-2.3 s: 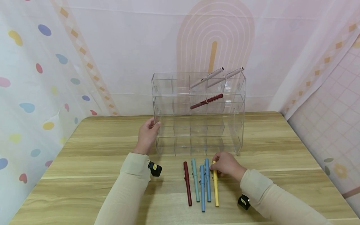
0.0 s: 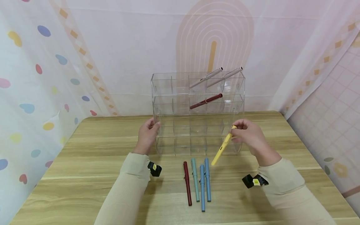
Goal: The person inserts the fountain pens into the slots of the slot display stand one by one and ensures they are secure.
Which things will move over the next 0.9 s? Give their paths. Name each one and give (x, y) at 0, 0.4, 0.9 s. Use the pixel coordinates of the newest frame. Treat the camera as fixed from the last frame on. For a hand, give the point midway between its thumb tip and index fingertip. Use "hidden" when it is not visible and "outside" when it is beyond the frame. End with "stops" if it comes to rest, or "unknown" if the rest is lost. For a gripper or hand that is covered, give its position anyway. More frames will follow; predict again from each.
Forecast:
yellow fountain pen: (223, 146) (232, 132) (239, 117)
right hand: (222, 129) (233, 117) (244, 105)

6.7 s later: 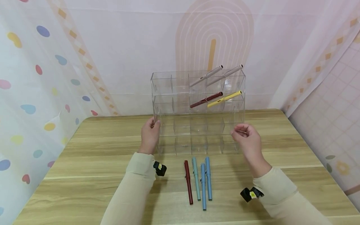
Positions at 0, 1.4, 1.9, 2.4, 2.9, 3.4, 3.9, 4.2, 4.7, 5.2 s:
blue fountain pen: (209, 178) (209, 178) (209, 178) (209, 178) (209, 177) (210, 178) (213, 178) (214, 176) (214, 164) (217, 149)
right hand: (224, 130) (201, 159) (198, 161) (198, 160) (197, 159) (198, 163) (200, 160) (202, 155) (206, 144) (214, 131)

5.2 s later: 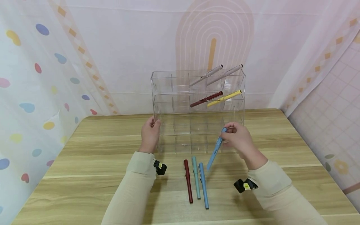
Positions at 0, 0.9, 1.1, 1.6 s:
blue fountain pen: (217, 149) (221, 128) (221, 123) (220, 114)
right hand: (214, 131) (224, 114) (224, 111) (226, 107)

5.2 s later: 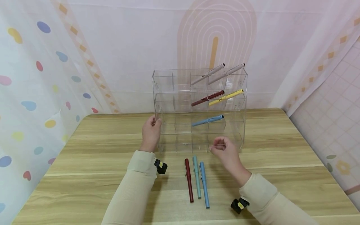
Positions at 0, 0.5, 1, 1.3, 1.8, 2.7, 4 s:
blue fountain pen: (205, 185) (205, 185) (205, 185) (205, 185) (207, 184) (209, 183) (229, 143)
right hand: (204, 144) (195, 156) (192, 164) (191, 166) (191, 167) (195, 164) (228, 127)

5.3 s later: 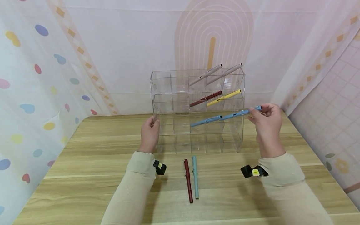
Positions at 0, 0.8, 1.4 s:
blue fountain pen: (241, 113) (230, 118) (225, 120)
right hand: (246, 107) (233, 113) (229, 116)

